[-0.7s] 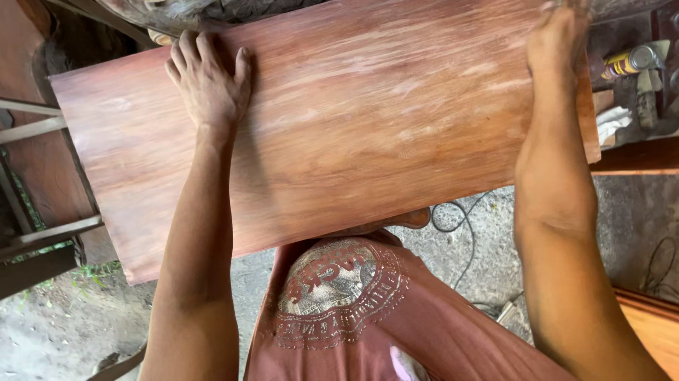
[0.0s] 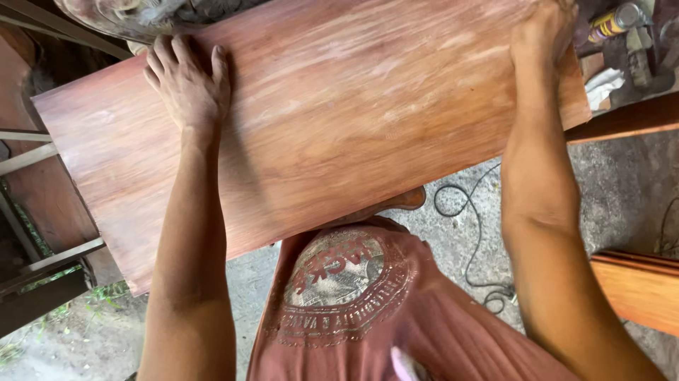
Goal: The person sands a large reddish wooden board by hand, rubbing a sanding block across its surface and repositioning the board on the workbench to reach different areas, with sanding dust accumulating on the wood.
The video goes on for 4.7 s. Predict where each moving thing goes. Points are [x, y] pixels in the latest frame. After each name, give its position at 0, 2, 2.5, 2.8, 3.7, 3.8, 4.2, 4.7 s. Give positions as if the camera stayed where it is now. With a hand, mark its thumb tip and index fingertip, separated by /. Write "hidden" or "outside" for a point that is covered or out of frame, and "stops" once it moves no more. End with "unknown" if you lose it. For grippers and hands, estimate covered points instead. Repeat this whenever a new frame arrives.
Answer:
large reddish wooden board: [313, 122] [313, 127] [315, 140] [329, 101] [270, 130] [268, 127] [237, 155] [238, 183]
small yellowish sanding block: hidden hidden [304, 138] [253, 148] [119, 172] [110, 174] [114, 209] [120, 255]
left hand: [220, 41]/[179, 29] [145, 189]/[111, 188] [146, 201]/[108, 191] [254, 247]/[235, 211] [151, 234]/[116, 232] [148, 235]/[114, 234] [104, 263]/[80, 247] [91, 270]/[70, 263]
right hand: [521, 17]/[517, 7] [357, 111]/[357, 92] [310, 149]/[304, 131] [459, 116]/[464, 103] [151, 175]/[128, 163] [144, 178]/[123, 169] [141, 222]/[111, 218] [158, 280]/[119, 272]

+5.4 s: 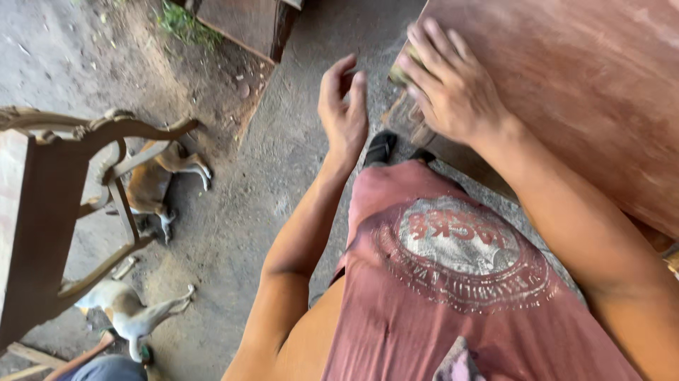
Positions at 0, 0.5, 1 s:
left hand: [358, 75]/[349, 58] [364, 55]/[357, 36] [344, 68]/[327, 52]
right hand: [412, 89]/[405, 58] [410, 95]/[405, 61] [401, 101]/[394, 67]

